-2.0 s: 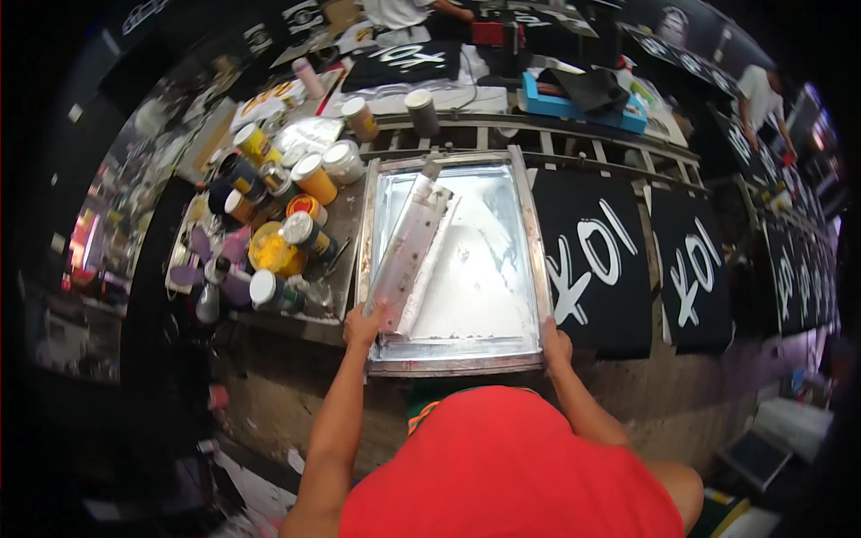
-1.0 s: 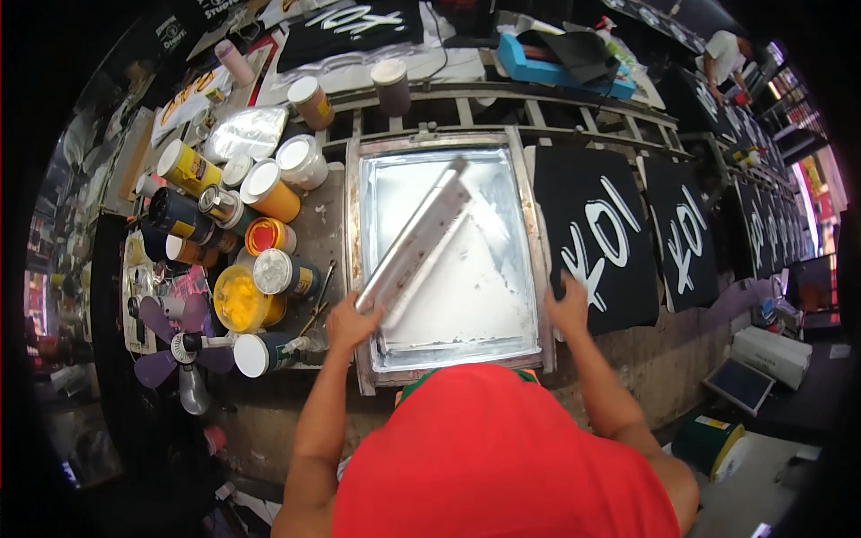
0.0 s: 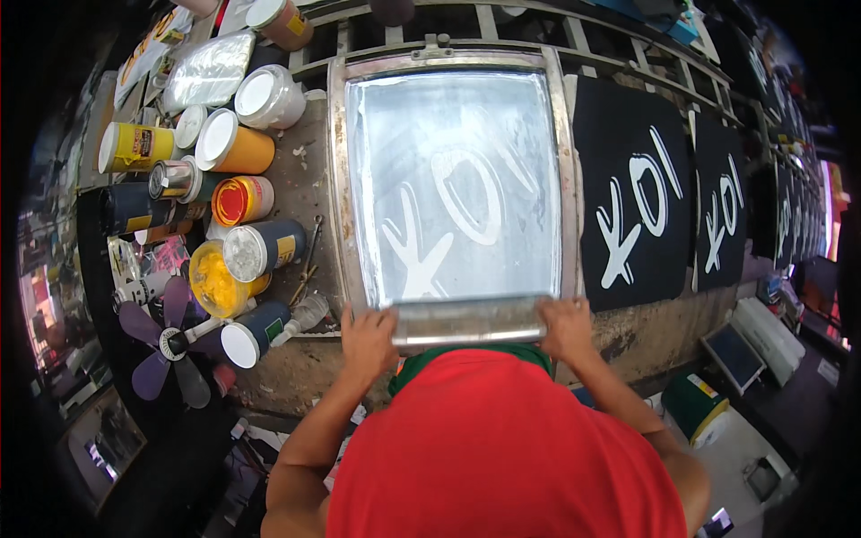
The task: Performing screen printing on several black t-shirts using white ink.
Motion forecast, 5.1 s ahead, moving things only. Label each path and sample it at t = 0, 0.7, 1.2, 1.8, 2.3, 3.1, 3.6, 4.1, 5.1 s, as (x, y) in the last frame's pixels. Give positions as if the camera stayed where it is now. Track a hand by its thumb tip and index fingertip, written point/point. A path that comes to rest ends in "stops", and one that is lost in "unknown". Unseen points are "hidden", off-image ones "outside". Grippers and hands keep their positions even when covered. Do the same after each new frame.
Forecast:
metal-handled squeegee: (468, 321) (455, 173) (465, 306) (460, 243) (449, 105) (465, 310) (451, 93) (467, 332) (470, 331)
left hand: (388, 337)/(395, 312) (370, 189)/(376, 161) (401, 319)/(382, 298) (401, 240)/(368, 223) (364, 120)/(367, 102) (379, 324)/(385, 306) (356, 108)/(369, 90) (386, 340)/(391, 318) (386, 336)/(389, 317)
right hand: (548, 325)/(541, 306) (546, 179)/(537, 158) (533, 307)/(540, 282) (520, 235)/(542, 212) (525, 112)/(526, 87) (547, 309)/(545, 295) (539, 99)/(531, 83) (541, 337)/(539, 313) (544, 329)/(541, 308)

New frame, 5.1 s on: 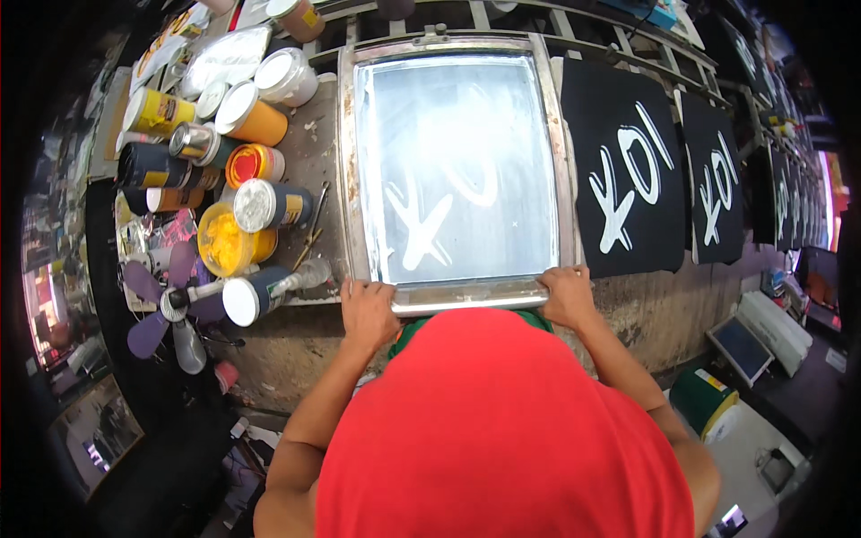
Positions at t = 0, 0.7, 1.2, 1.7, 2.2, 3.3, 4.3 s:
metal-framed printing screen: (457, 169) (457, 169) (457, 169) (457, 169) (457, 169) (457, 169) (626, 232)
metal-handled squeegee: (471, 296) (464, 260) (446, 68) (448, 65) (445, 65) (466, 286) (615, 252)
left hand: (387, 302)/(391, 281) (409, 249)/(382, 245) (366, 82)/(368, 61) (370, 75)/(373, 54) (368, 76)/(370, 58) (383, 300)/(391, 278) (556, 285)/(530, 261)
right hand: (546, 294)/(542, 274) (515, 248)/(540, 236) (512, 72)/(520, 54) (518, 72)/(519, 48) (517, 73)/(515, 48) (547, 296)/(541, 279) (672, 357)/(654, 360)

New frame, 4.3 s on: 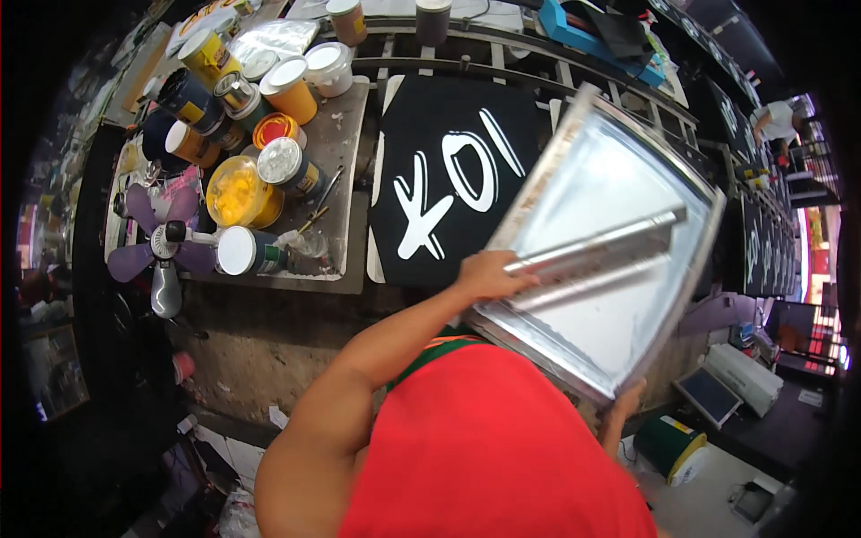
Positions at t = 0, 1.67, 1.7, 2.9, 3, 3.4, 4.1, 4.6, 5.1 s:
metal-framed printing screen: (601, 245) (591, 199) (591, 198) (591, 204) (589, 207) (597, 206) (584, 205) (595, 204) (595, 204)
metal-handled squeegee: (592, 256) (610, 207) (609, 205) (598, 198) (592, 196) (596, 191) (583, 194) (617, 196) (601, 175)
left hand: (538, 281)/(514, 265) (587, 251)/(558, 252) (588, 251)/(560, 252) (578, 249)/(546, 250) (573, 245)/(543, 250) (580, 236)/(546, 237) (564, 237)/(538, 239) (577, 200)/(570, 186) (568, 208)/(555, 197)
right hand: (644, 375)/(625, 382) (664, 275)/(651, 284) (665, 276)/(652, 282) (663, 284)/(648, 286) (659, 284)/(645, 289) (662, 275)/(651, 276) (650, 263)/(649, 268) (668, 205)/(677, 180) (664, 265)/(674, 257)

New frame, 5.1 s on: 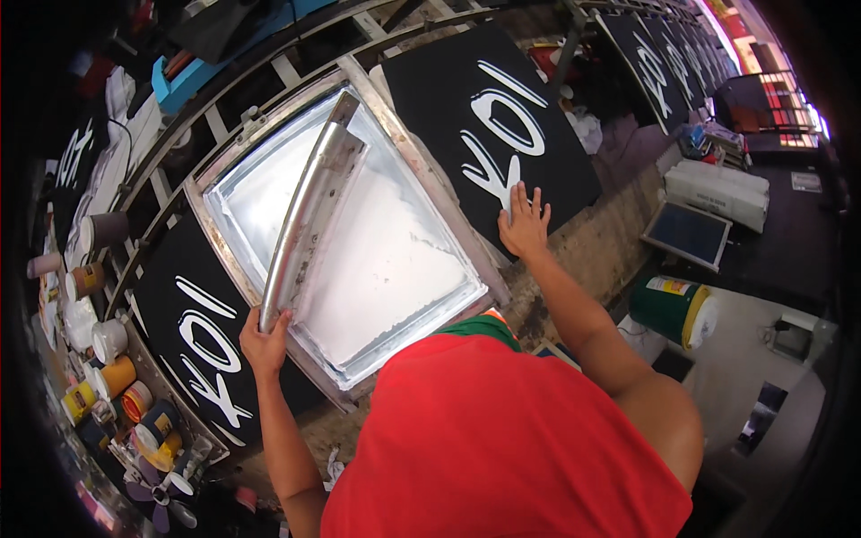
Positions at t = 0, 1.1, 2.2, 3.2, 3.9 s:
metal-handled squeegee: (312, 208) (307, 203) (325, 188) (306, 213) (302, 179)
left hand: (287, 310)/(271, 305) (286, 302)/(270, 298) (302, 279)/(280, 274) (293, 310)/(277, 308) (241, 234)/(234, 219)
right hand: (503, 210)/(516, 183) (534, 171)/(507, 167) (544, 334)/(543, 339) (508, 210)/(516, 187) (383, 124)/(367, 114)

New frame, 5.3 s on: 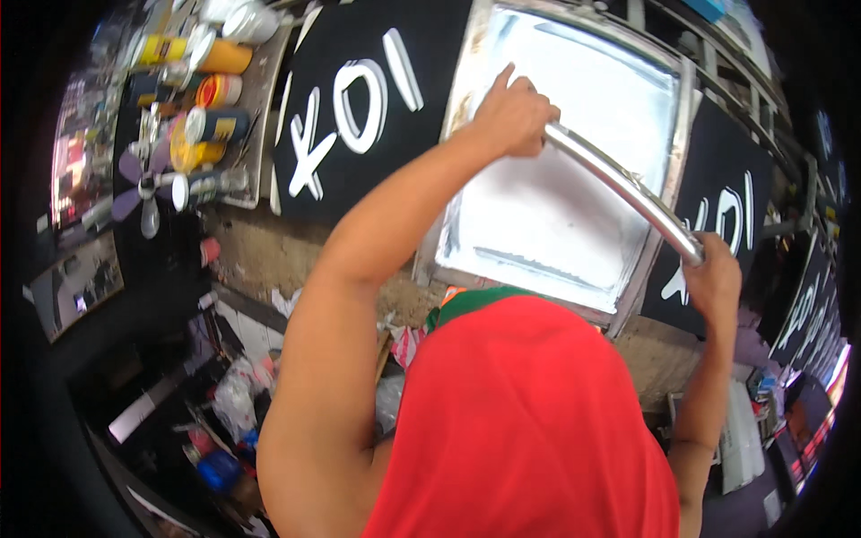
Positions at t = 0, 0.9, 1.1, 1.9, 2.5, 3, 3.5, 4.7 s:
metal-handled squeegee: (623, 188) (577, 88) (543, 243) (562, 188) (536, 260) (567, 165) (587, 53) (583, 53)
left hand: (530, 128)/(548, 116) (483, 61)/(495, 51) (451, 230)/(470, 202) (473, 163)/(487, 141) (477, 245)/(462, 218) (502, 132)/(479, 104) (496, 29)/(505, 14) (491, 28)/(504, 17)
right hand: (691, 255)/(696, 235) (657, 127)/(651, 108) (620, 276)/(617, 252) (637, 222)/(636, 203) (596, 281)/(614, 261) (631, 181)/(650, 169) (663, 94)/(657, 78) (660, 87)/(655, 71)

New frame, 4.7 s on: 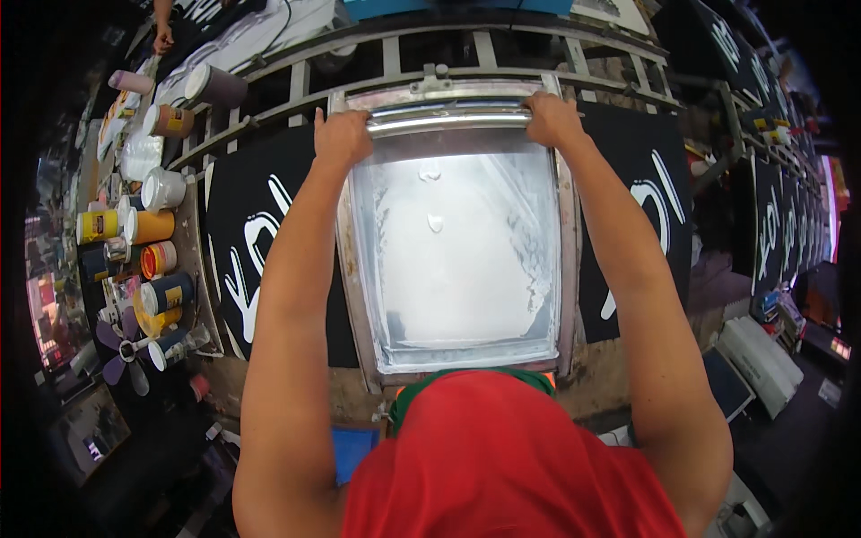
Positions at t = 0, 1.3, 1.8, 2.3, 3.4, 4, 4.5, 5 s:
metal-handled squeegee: (448, 120) (471, 313) (468, 332) (458, 260) (450, 107) (450, 107) (461, 242) (467, 315)
left hand: (358, 133)/(368, 115) (386, 322)/(393, 301) (405, 340)/(392, 320) (396, 253)/(364, 235) (371, 123)/(374, 90) (368, 121)/(371, 95) (375, 252)/(382, 231) (387, 358)/(386, 340)
right hand: (535, 116)/(526, 101) (555, 315)/(551, 302) (532, 329)/(542, 304) (526, 249)/(546, 225) (526, 116)/(523, 83) (531, 109)/(526, 92) (549, 241)/(543, 227) (573, 330)/(594, 312)

